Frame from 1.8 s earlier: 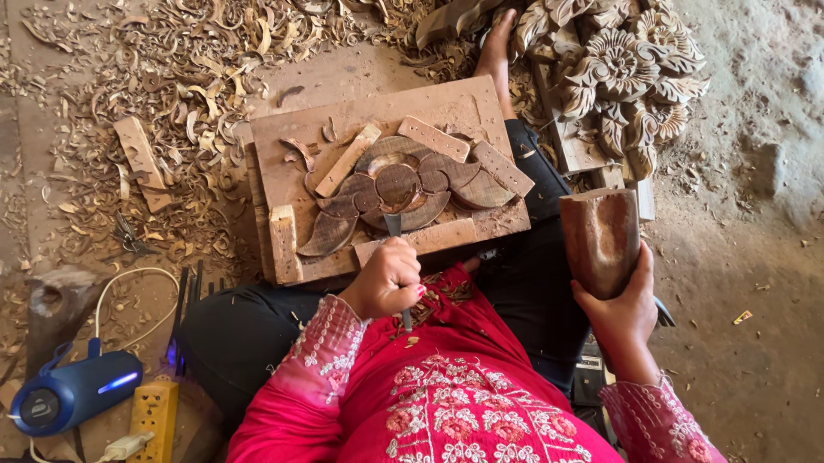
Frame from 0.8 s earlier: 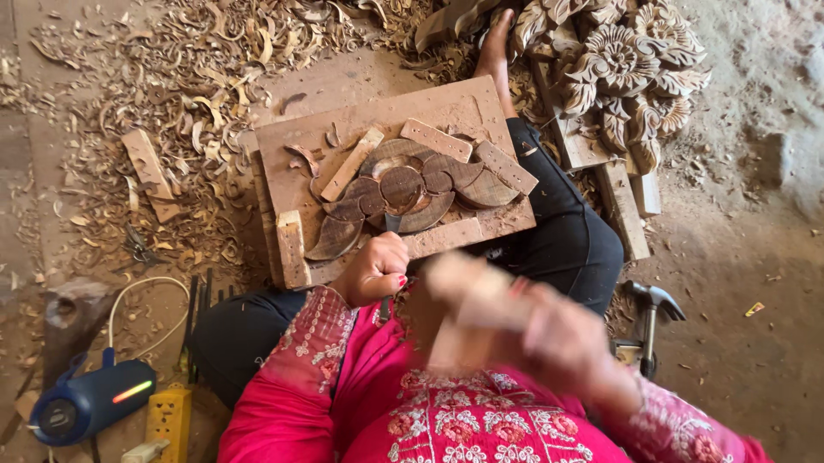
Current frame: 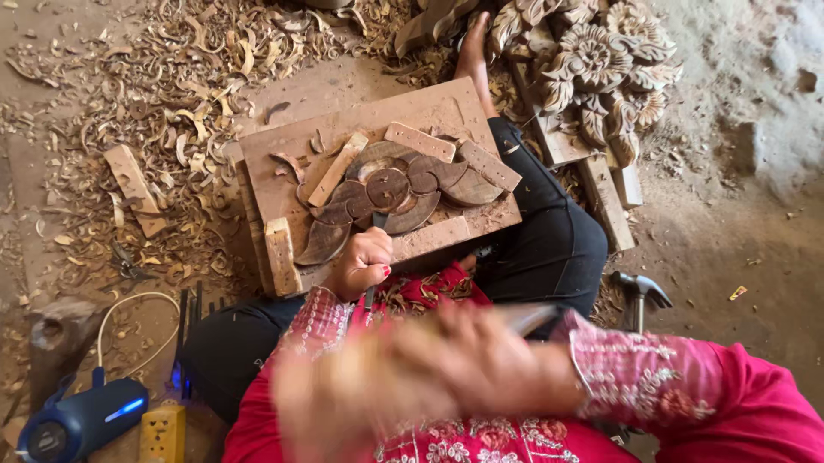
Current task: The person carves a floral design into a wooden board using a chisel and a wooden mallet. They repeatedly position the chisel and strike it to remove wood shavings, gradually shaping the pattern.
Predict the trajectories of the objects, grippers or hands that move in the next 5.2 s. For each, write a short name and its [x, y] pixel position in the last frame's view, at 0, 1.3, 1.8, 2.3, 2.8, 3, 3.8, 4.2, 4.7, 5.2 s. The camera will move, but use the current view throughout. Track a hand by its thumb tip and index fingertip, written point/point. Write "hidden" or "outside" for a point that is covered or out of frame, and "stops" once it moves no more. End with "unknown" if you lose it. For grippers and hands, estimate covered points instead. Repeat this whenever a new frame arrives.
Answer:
wooden mallet: [367, 383] [528, 239] [533, 258] [456, 314] [570, 256] [580, 265] [497, 294] [497, 289] [565, 272] [449, 318]
dark steel chisel: [373, 261] [379, 181] [412, 246] [325, 198] [458, 253] [456, 248] [432, 236] [430, 235] [432, 252] [382, 219]
left hand: [377, 269]/[362, 268] [391, 187]/[387, 185] [412, 247]/[414, 236] [347, 203]/[348, 196] [493, 285]/[479, 279] [480, 239]/[457, 261] [472, 241]/[462, 250] [463, 232]/[450, 246] [462, 250]/[440, 271] [404, 206]/[391, 231]
right hand: [424, 405]/[368, 361] [530, 291]/[565, 219] [541, 320]/[584, 246] [503, 359]/[507, 308] [555, 311]/[619, 250] [566, 328]/[642, 262] [544, 355]/[580, 293] [516, 343]/[549, 288] [549, 338]/[610, 275] [492, 358]/[494, 314]

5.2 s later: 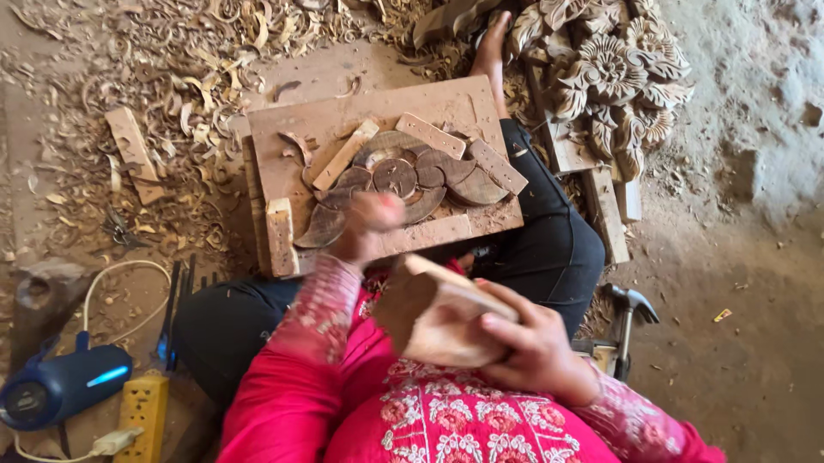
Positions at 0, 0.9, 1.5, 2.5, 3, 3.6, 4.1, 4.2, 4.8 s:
wooden mallet: [440, 316] [522, 270] [573, 264] [553, 232] [603, 228] [544, 226] [501, 217] stops
dark steel chisel: [382, 208] [444, 228] [374, 172] [467, 214] [457, 209] [409, 174] [367, 176] [361, 169] [350, 157]
left hand: [407, 198]/[390, 222] [487, 243]/[472, 242] [426, 201]/[424, 211] [511, 217]/[494, 217] [512, 215]/[491, 216] [413, 175]/[416, 199] [381, 182]/[381, 182] [385, 180]/[378, 174] [379, 164]/[374, 161]
right hand: [478, 360]/[487, 317] [512, 324]/[562, 271] [542, 325]/[618, 260] [544, 303]/[612, 224] [565, 284]/[615, 213] [525, 273]/[577, 204] [497, 271]/[537, 202] stops

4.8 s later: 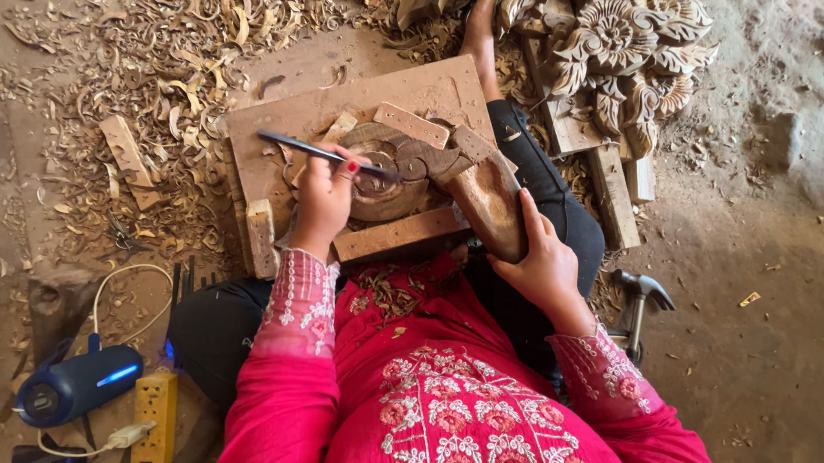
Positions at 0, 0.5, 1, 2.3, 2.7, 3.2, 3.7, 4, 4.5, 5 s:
wooden mallet: [491, 206] [491, 204] [491, 206] [508, 131] [558, 98] [458, 105] [492, 79] [569, 200] [544, 241] [498, 227]
dark steel chisel: [328, 156] [361, 155] [367, 155] [350, 169] [388, 142] [388, 161] [404, 215] [441, 251] [477, 258] [405, 295]
left hand: [359, 160]/[354, 158] [381, 158]/[375, 156] [386, 160]/[380, 156] [368, 170]/[360, 171] [396, 158]/[386, 156] [396, 161]/[386, 159] [416, 220]/[411, 219] [445, 251]/[443, 238] [499, 300]/[486, 278] [418, 307]/[438, 297]
right hand: [490, 262]/[528, 188] [489, 260]/[527, 186] [490, 259]/[529, 187] [504, 211]/[571, 122] [510, 188]/[624, 87] [493, 135]/[491, 55] [498, 152]/[553, 63] [562, 251]/[617, 192] [544, 284]/[585, 232] [503, 275]/[534, 214]

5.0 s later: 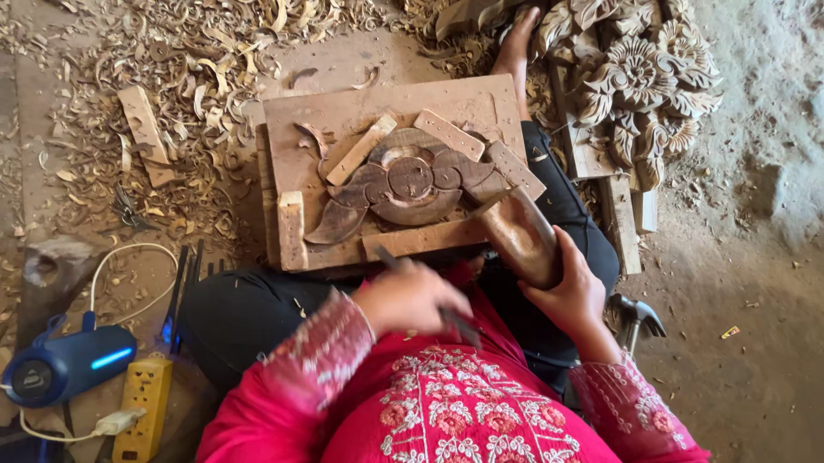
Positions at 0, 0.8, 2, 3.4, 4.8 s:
wooden mallet: [520, 238] [520, 225] [453, 211] [380, 229] [564, 240]
dark steel chisel: [429, 296] [426, 279] [298, 271] hidden hidden
left hand: [441, 310]/[462, 301] [458, 294]/[452, 294] [317, 255]/[304, 254] [184, 308]/[187, 307] [512, 305]/[533, 284]
right hand: [521, 285]/[557, 229] [516, 276]/[554, 218] [480, 110]/[505, 97] [392, 281]/[417, 211] [551, 283]/[597, 230]

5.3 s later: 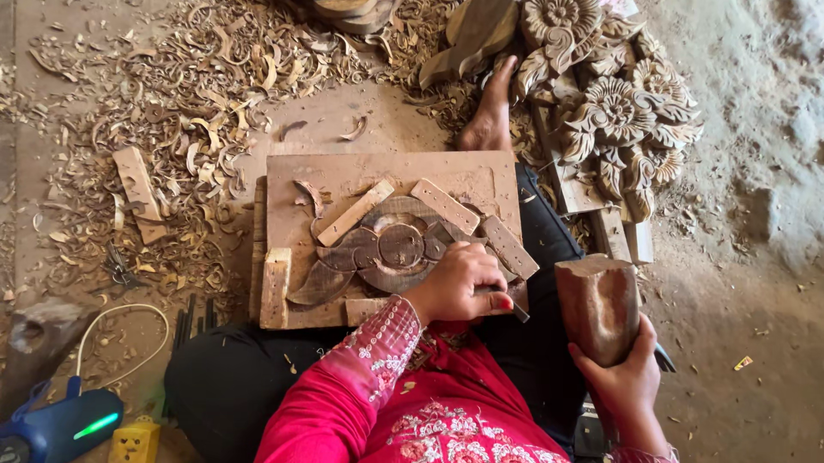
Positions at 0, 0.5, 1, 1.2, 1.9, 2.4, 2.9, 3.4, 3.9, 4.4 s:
wooden mallet: [599, 311] [606, 310] [551, 331] [538, 318] [557, 295] [663, 300] [554, 272] [644, 277] [557, 247] [617, 203]
silvery steel chisel: [485, 279] [472, 267] [466, 266] [463, 259] [471, 257] [479, 250] [472, 243] [478, 239] [464, 226] [462, 207]
left hand: [510, 307]/[497, 292] [494, 288]/[483, 280] [498, 288]/[489, 276] [500, 282]/[491, 273] [508, 268]/[498, 264] [508, 256]/[497, 254] [507, 249]/[495, 247] [508, 243]/[494, 241] [504, 222]/[489, 224] [494, 205]/[483, 209]
right hand: [574, 347]/[639, 316] [583, 348]/[648, 312] [527, 379]/[605, 332] [531, 376]/[597, 328] [542, 353]/[613, 299] [574, 335]/[587, 289] [547, 324]/[608, 265] [594, 302]/[611, 256] [551, 290]/[604, 223] [578, 246]/[623, 188]

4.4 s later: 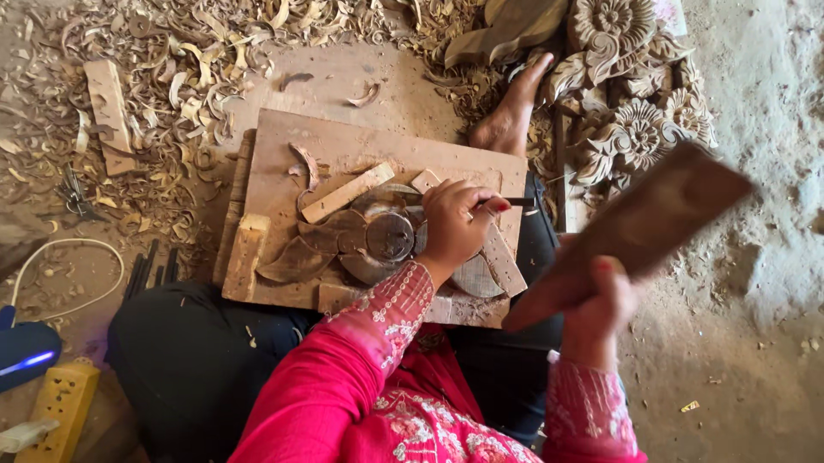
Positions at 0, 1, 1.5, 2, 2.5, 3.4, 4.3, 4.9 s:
wooden mallet: [637, 231] [477, 305] [458, 302] [460, 294] [167, 307] [177, 247] [176, 256] [238, 209]
silvery steel chisel: [470, 201] [319, 240] [303, 238] [301, 245] hidden hidden hidden hidden
left hand: [505, 205]/[492, 207] [325, 235]/[321, 232] [310, 236]/[300, 237] [309, 237]/[300, 235] [326, 228]/[316, 223] [342, 241]/[323, 219] [352, 231]/[327, 199] [344, 228]/[337, 212]
right hand: [587, 269]/[646, 215] [475, 357]/[522, 284] [450, 353]/[499, 288] [450, 350]/[499, 278] [234, 302]/[74, 386] [291, 264]/[216, 225] [302, 272]/[219, 231] [300, 232]/[190, 235]

